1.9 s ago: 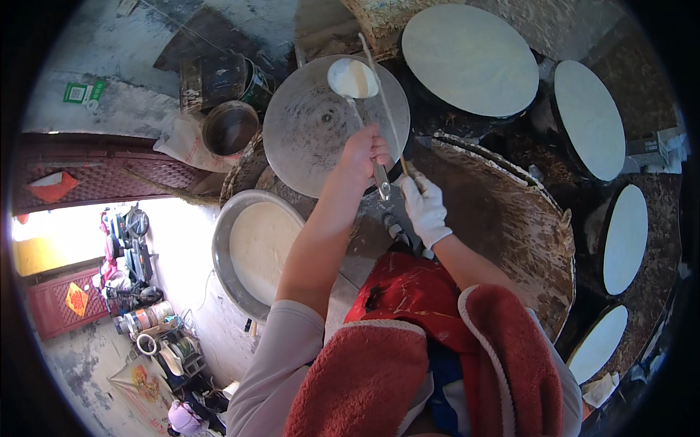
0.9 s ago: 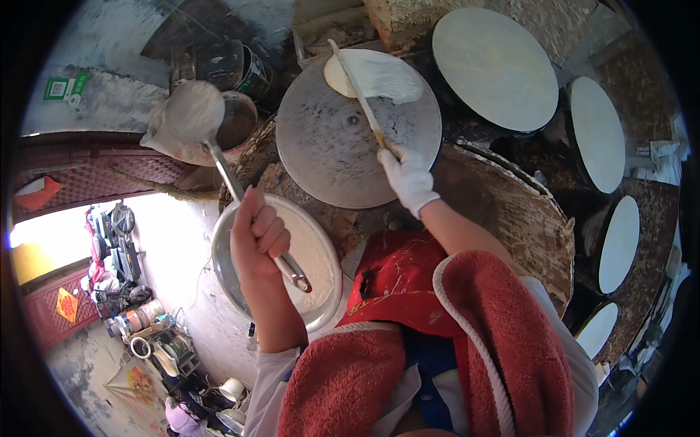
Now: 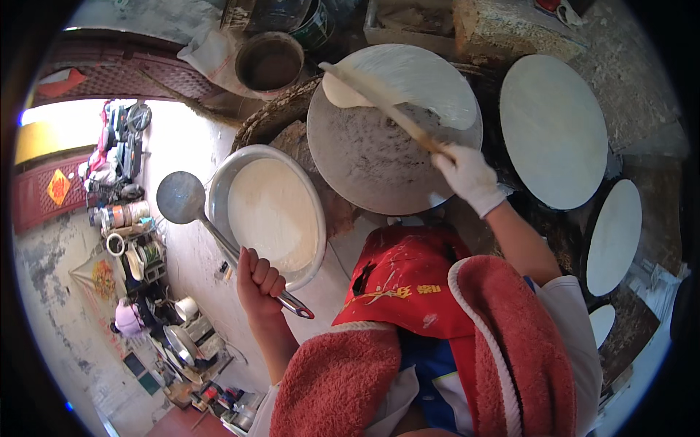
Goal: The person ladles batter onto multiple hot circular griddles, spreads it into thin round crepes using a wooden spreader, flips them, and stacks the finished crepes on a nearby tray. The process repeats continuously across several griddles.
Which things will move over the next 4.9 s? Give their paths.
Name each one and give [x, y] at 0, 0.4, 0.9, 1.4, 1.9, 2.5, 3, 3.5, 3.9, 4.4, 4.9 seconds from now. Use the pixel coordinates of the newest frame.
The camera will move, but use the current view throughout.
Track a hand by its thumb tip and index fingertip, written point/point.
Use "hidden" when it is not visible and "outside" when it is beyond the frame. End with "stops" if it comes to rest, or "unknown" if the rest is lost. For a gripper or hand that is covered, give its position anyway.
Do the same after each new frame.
metal ladle: [217, 235] [230, 256] [255, 297] [246, 285] [215, 300] [207, 295] [215, 289] [236, 290] [256, 292] [271, 296] [355, 215]
long wooden spreader: [383, 106] [374, 126] [382, 148] [390, 192] [343, 164] [354, 167] [359, 195] [413, 213] [455, 164] [465, 108] [425, 149]
left hand: [239, 248]/[247, 271] [253, 269]/[262, 290] [278, 305]/[289, 324] [268, 295]/[275, 314] [231, 308]/[236, 325] [222, 304]/[226, 319] [228, 297]/[232, 315] [252, 299]/[256, 319] [275, 298]/[278, 321] [290, 306]/[296, 329] [359, 232]/[350, 254]
right hand: [435, 155]/[435, 145] [443, 161]/[437, 148] [458, 160]/[448, 146] [465, 229]/[459, 213] [343, 217]/[342, 217] [361, 224]/[357, 230] [382, 252]/[377, 256] [430, 256]/[420, 262] [475, 233]/[464, 241] [491, 160]/[484, 173] [453, 214]/[453, 215]

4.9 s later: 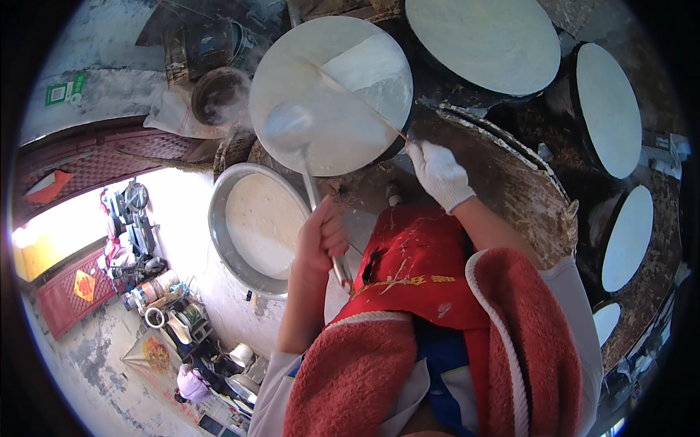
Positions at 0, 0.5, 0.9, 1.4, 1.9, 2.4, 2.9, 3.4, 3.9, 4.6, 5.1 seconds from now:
metal ladle: [310, 184] [301, 138] [304, 136] [264, 138] [505, 284] [536, 350] [540, 394] [517, 398] [525, 361] [300, 234] [268, 265]
long wooden spreader: [361, 102] [377, 112] [348, 101] [360, 145] [557, 348] [542, 371] outside [367, 422] [468, 413] [332, 247] [303, 279]
thin round crepe: hidden hidden hidden [520, 392] [520, 392] [520, 392] [462, 434] [414, 399] [420, 416] stops
left hand: [321, 198]/[319, 221] [314, 146]/[318, 157] [309, 141]/[308, 155] [250, 183]/[250, 212] [479, 288]/[466, 305] [526, 352]/[517, 365] [534, 396]/[528, 400] [518, 396]/[513, 403] [514, 358]/[502, 371] [309, 250]/[304, 259] [270, 266]/[266, 281]
right hand: [417, 149]/[420, 152] [417, 144]/[422, 152] [393, 155]/[395, 168] [400, 208]/[404, 208] [512, 356]/[515, 356] [501, 396]/[503, 394] outside [374, 405]/[372, 403] [435, 410]/[429, 406] [364, 286]/[368, 278] [340, 327]/[344, 326]

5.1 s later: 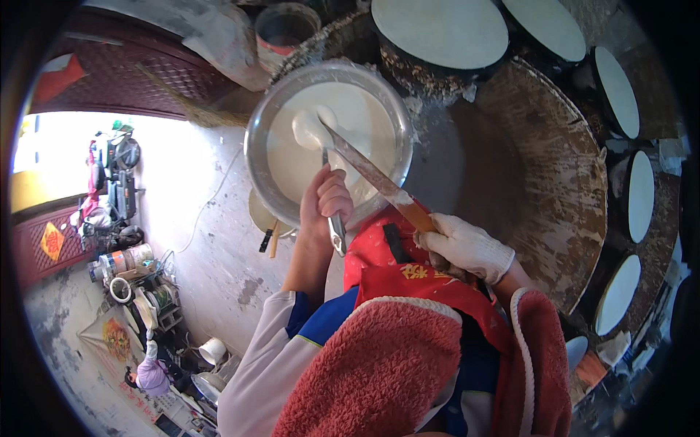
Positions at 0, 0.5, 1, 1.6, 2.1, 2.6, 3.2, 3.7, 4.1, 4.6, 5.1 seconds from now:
metal ladle: [325, 160] [130, 109] [315, 172] [577, 286] [610, 334] [563, 387] [592, 377] [604, 373] [626, 344] [635, 326] [637, 317]
long wooden spreader: [374, 175] [266, 41] [526, 161] [550, 354] [554, 336] [528, 394] [540, 387] [550, 379] [552, 377] [559, 372] [566, 365]
left hand: [326, 164]/[319, 184] [157, 148]/[166, 189] [332, 220]/[325, 244] [568, 284]/[565, 294] [611, 328]/[614, 329] [557, 386]/[563, 381] [583, 373]/[585, 366] [604, 364]/[608, 360] [623, 337]/[626, 334] [628, 322]/[628, 319] [629, 315]/[627, 316]
right hand: [425, 238]/[424, 243] [430, 181]/[420, 144] [523, 254]/[537, 234] [519, 348]/[517, 343] [546, 329]/[541, 324] [529, 374]/[524, 380] [544, 370]/[538, 365] [551, 363]/[545, 360] [549, 364]/[541, 363] [547, 366]/[542, 365] [544, 372]/[542, 369]

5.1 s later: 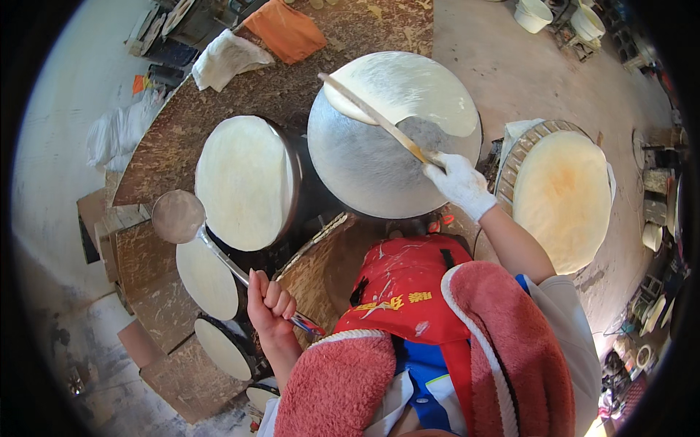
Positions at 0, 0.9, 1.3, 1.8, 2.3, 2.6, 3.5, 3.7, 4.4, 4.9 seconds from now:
metal ladle: [220, 253] [242, 306] [246, 321] [229, 301] [209, 323] [207, 321] [204, 301] [207, 302] [236, 300] [261, 303]
long wooden spreader: [377, 118] [366, 136] [352, 123] [397, 216] [356, 180] [346, 189] [406, 188] [406, 201] [413, 229] [459, 188]
left hand: [247, 272]/[258, 295] [271, 319]/[285, 337] [275, 334]/[289, 350] [251, 317]/[259, 334] [230, 333]/[237, 348] [225, 331]/[232, 345] [225, 316]/[230, 333] [230, 317]/[235, 335] [260, 317]/[266, 339] [287, 321]/[296, 344]
right hand: [430, 167]/[428, 153] [438, 160]/[431, 147] [419, 139]/[417, 127] [439, 276]/[442, 270] [351, 230]/[347, 236] [346, 229]/[340, 230] [407, 240]/[393, 244] [399, 246]/[385, 252] [448, 272]/[438, 281] [489, 246]/[479, 254]

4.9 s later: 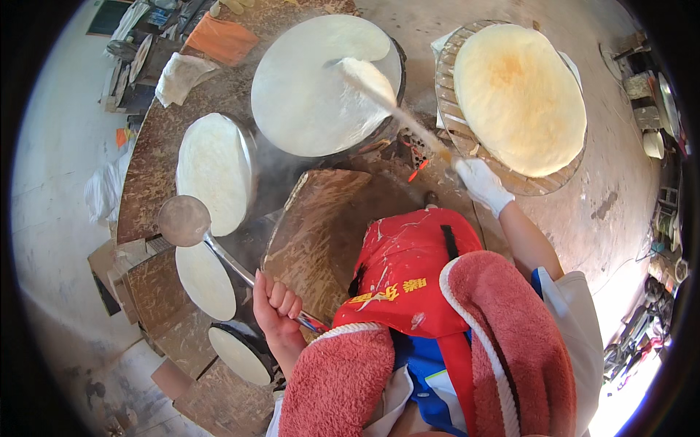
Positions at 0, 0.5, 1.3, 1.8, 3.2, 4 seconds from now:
metal ladle: [224, 256] [224, 231] [290, 114] [271, 123] [250, 338] [256, 291]
long wooden spreader: [399, 115] [401, 96] [389, 103] [405, 89] [236, 232] outside
thin round crepe: [213, 173] [213, 173] [213, 173] [213, 173] [215, 177] [319, 54]
left hand: [254, 273]/[264, 295] [255, 249]/[264, 273] [302, 127]/[303, 137] [273, 146]/[271, 163] [264, 351]/[267, 359] [267, 318]/[270, 331]
right hand: [450, 160]/[448, 176] [430, 133]/[431, 147] [400, 136]/[408, 146] [410, 112]/[417, 123] [246, 182]/[241, 183] outside

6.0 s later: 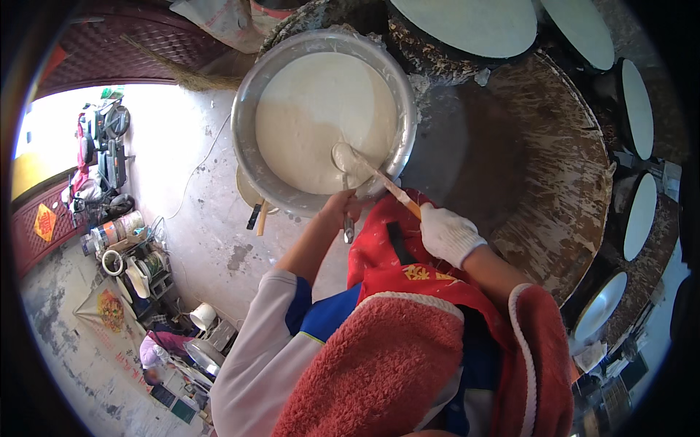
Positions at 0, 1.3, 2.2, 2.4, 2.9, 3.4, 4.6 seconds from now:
metal ladle: [346, 184] [346, 165] [619, 322] [599, 324] [641, 314] [654, 298] [666, 249]
long wooden spreader: [386, 184] [575, 151] [576, 338] [582, 330] [593, 319] [602, 312] [607, 301]
left hand: [352, 188]/[345, 198] [363, 223]/[354, 251] [612, 322]/[615, 317] [592, 325]/[596, 321] [632, 311]/[633, 308] [651, 291]/[653, 289] [658, 248]/[658, 254]
right hand: [428, 225]/[433, 217] [547, 263]/[557, 251] [560, 327]/[557, 326] [573, 315]/[568, 313] [591, 307]/[587, 303] [596, 303]/[589, 300] [587, 318]/[585, 314]

